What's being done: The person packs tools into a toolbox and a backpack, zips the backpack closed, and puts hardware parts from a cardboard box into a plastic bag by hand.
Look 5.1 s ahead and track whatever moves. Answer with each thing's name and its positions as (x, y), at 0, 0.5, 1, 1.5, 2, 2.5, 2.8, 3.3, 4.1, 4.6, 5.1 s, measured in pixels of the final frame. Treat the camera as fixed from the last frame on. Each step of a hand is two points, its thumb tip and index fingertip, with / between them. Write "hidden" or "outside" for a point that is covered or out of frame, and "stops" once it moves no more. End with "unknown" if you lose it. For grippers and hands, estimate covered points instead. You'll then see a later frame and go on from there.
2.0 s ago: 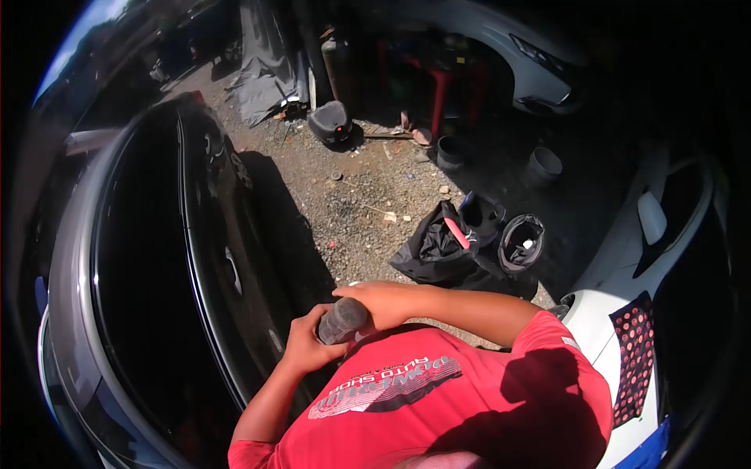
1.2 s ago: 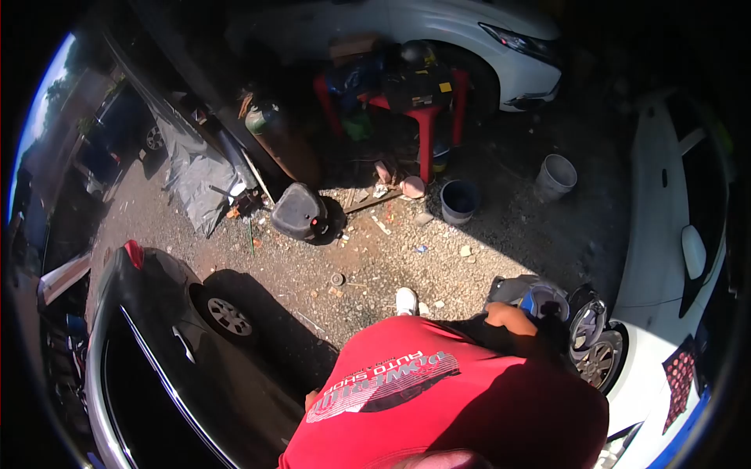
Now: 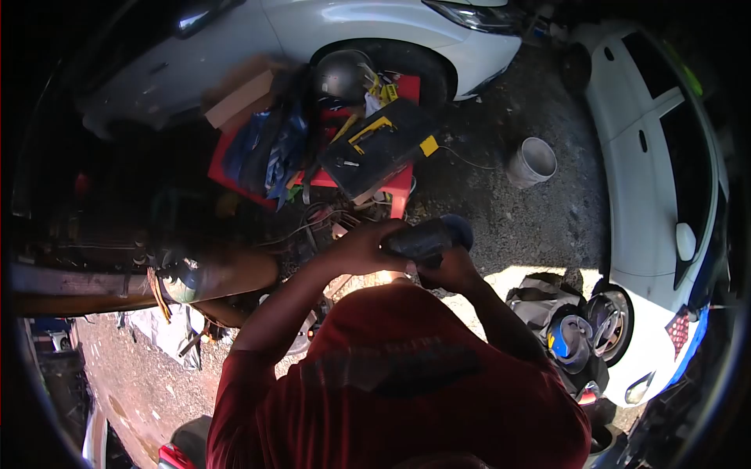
black cordless drill: (420, 243) (461, 201) (457, 225) (431, 204) (441, 188) (435, 179) (436, 182) (442, 180) (405, 140) (413, 137) (407, 135)
small dark metal tool: hidden hidden hidden hidden (340, 146) (337, 150) (335, 151) (323, 126) (307, 92) stops
left hand: (408, 269)/(407, 235) (365, 139)/(369, 126) (394, 133)/(390, 126) (395, 131)/(397, 127) (344, 150)/(346, 148) (346, 152)/(346, 151) (343, 143)/(347, 146) (379, 184)/(388, 150) (311, 99)/(311, 95) (309, 105)/(307, 101) (309, 103)/(306, 99)
right hand: (423, 270)/(424, 248) (454, 227)/(462, 221) (436, 245)/(445, 238) (416, 229)/(424, 221) (425, 213)/(432, 207) (419, 203)/(426, 200) (417, 204)/(424, 204) (422, 200)/(429, 200) (393, 146)/(392, 151) (394, 142)/(413, 149) (388, 140)/(410, 146)

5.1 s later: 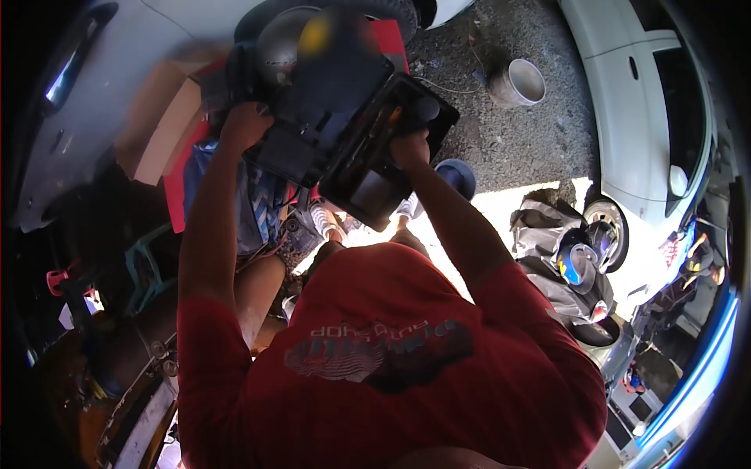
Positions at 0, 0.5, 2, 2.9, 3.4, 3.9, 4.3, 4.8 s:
black toolbox with yellow handle: (381, 150) (382, 148) (393, 135) (395, 141) stops
small dark metal tool: (269, 115) (270, 117) hidden (316, 212) (344, 213) (368, 200) (367, 204) (433, 197)
left hand: (271, 118)/(262, 109) (283, 127)/(272, 114) (391, 206)/(374, 189) (313, 192)/(337, 176) (348, 205)/(365, 177) (371, 206)/(379, 190) (366, 201)/(374, 176) (360, 192)/(355, 173)
right hand: (394, 133)/(420, 131) (399, 139)/(402, 142) (407, 181)/(394, 158) (358, 198)/(350, 187) (377, 192)/(370, 182) (360, 210)/(363, 200) (370, 188)/(358, 189) (433, 181)/(429, 190)

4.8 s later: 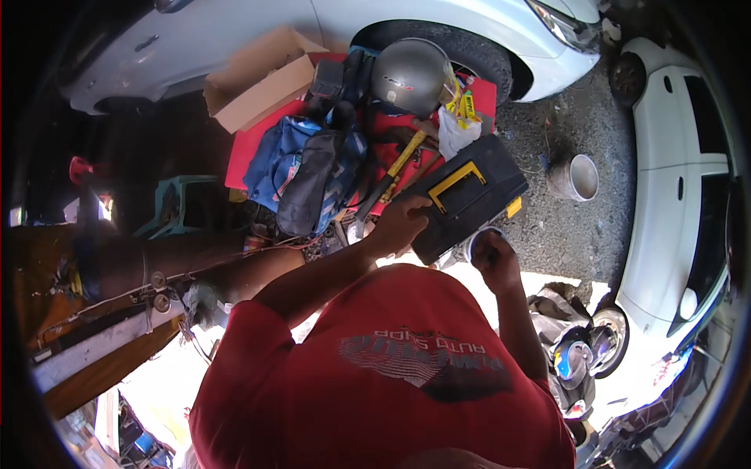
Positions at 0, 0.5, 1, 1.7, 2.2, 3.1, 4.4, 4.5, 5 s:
blue and black backpack: (304, 171) (300, 167) (296, 165) (308, 163) (308, 167) (316, 159) (307, 166) stops
small dark metal tool: (487, 250) (466, 248) (392, 213) hidden hidden hidden hidden hidden hidden
white plastic bag: (456, 131) (456, 131) (456, 131) (456, 131) (456, 131) (456, 131) (456, 131) (456, 131) (471, 129)
left hand: (430, 222)/(430, 205) (317, 196)/(291, 179) (236, 163)/(225, 162) (270, 169)/(259, 172) (293, 176)/(276, 180) (327, 179)/(309, 154) (415, 173)/(411, 155) (413, 167)/(410, 153) (458, 127)/(459, 125)
right hand: (492, 237)/(486, 243) (469, 225)/(465, 233) (385, 191)/(384, 199) (346, 184)/(335, 176) (440, 220)/(435, 211) (481, 254)/(476, 243) (500, 275)/(496, 267) (500, 276)/(496, 270) (504, 291)/(501, 282)

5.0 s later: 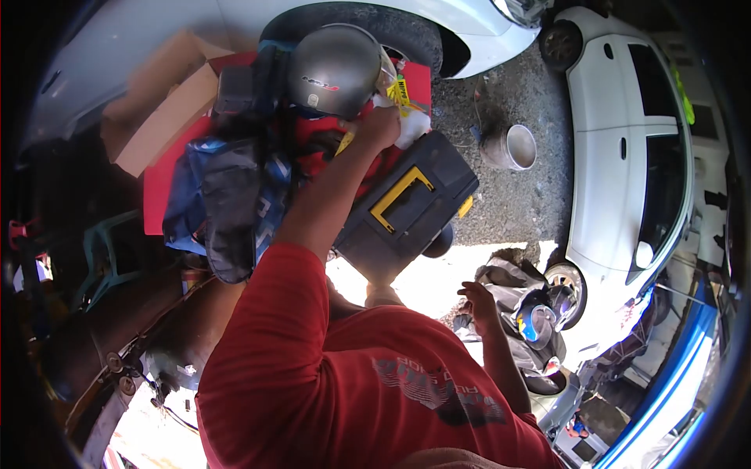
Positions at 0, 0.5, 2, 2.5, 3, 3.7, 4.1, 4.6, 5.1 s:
blue and black backpack: (228, 202) (228, 202) (228, 202) (223, 196) (209, 202) (212, 208) (188, 222) (161, 213) (159, 203)
wooden-handled hammer: hidden (358, 171) (366, 240) (389, 268) (254, 262) hidden hidden hidden hidden
light wooden-handled hammer: hidden hidden hidden hidden hidden hidden hidden (280, 234) (284, 211)
left hand: (394, 124)/(394, 121) (372, 119)/(373, 114) (380, 257)/(388, 215) (233, 242)/(190, 223) (131, 263)/(124, 248) (122, 274)/(117, 260) (100, 255)/(87, 242) (97, 290)/(95, 282) (77, 270)/(81, 258)
right hand: (466, 294)/(461, 284) (466, 290)/(462, 282) (431, 254)/(413, 247) (388, 226)/(368, 235) (227, 238)/(231, 236) (178, 209)/(174, 197) (260, 222)/(275, 211) (200, 149)/(196, 126) (266, 248)/(267, 239)

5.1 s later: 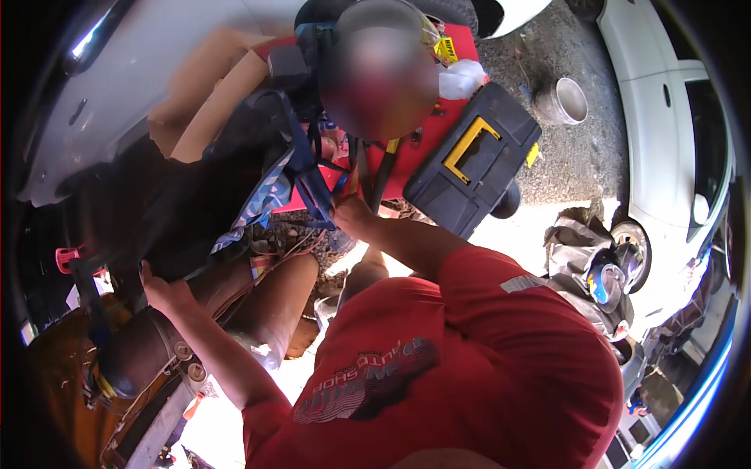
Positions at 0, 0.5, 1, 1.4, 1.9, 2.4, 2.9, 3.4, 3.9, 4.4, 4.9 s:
blue and black backpack: (223, 188) (218, 182) (244, 184) (220, 219) (230, 255) (252, 192) (252, 182) (258, 186) (255, 190) (258, 199) (248, 204)
yellow-handled hammer: (387, 158) (387, 158) (387, 158) (387, 158) (387, 158) (387, 158) (387, 158) (394, 124) (401, 119) (430, 162) (325, 224)
light wooden-handled hammer: (354, 176) (354, 137) (398, 105) (376, 183) (353, 147) (282, 206) hidden hidden hidden hidden hidden
left hand: (140, 258)/(144, 248) (134, 248)/(136, 234) (179, 239)/(182, 224) (197, 241)/(204, 230) (196, 255)/(205, 245) (186, 246)/(188, 230) (142, 246)/(148, 233) (156, 252)/(160, 243) (156, 251)/(162, 239) (179, 239)/(191, 238) (199, 251)/(203, 236)
right hand: (339, 216)/(339, 208) (350, 142)/(349, 139) (426, 81)/(427, 75) (345, 138)/(357, 135) (320, 7)/(337, 17) (309, 172)/(308, 154) (372, 192)/(377, 189) (367, 166)/(381, 139) (413, 91)/(395, 97) (437, 179)/(435, 176) (362, 245)/(349, 227)

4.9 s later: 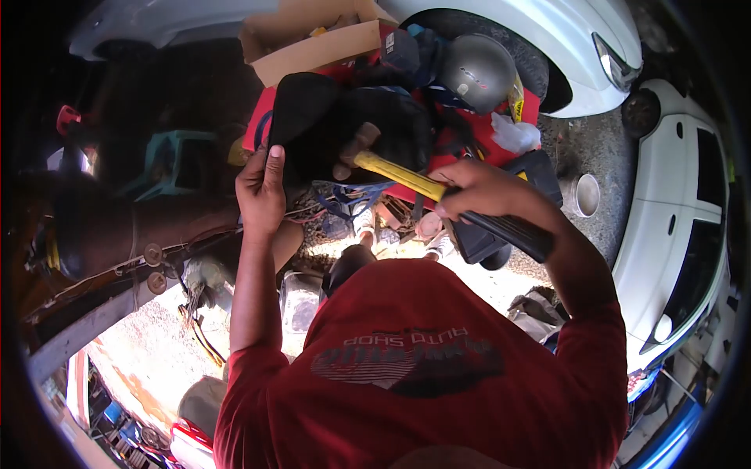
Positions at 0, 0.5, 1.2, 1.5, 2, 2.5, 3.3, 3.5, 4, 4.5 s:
blue and black backpack: (352, 135) (348, 123) (351, 127) (353, 124) (359, 128) (343, 125) (333, 118) (357, 115) (362, 129) (361, 133)
long flat metal file: (420, 199) (420, 169) (419, 147) (446, 166) (448, 150) hidden hidden hidden hidden hidden
small yellow and brown hand tool: (438, 171) (438, 171) (438, 171) (438, 171) (438, 171) (438, 171) (438, 171) (438, 171) (437, 170) (437, 142)
left hand: (276, 148)/(280, 139) (262, 136)/(268, 129) (242, 111)/(249, 112) (259, 113)/(267, 117) (290, 123)/(289, 111) (263, 137)/(259, 123) (188, 112)/(207, 114) (372, 132)/(369, 121) (263, 102)/(275, 101) (279, 111)/(290, 109)
right hand: (441, 214)/(427, 198) (329, 141)/(331, 141) (410, 168)/(418, 162) (442, 157)/(445, 167) (507, 209)/(486, 174) (345, 144)/(346, 133) (395, 113)/(394, 131) (367, 138)/(379, 143) (452, 163)/(450, 163) (449, 158)/(447, 147)

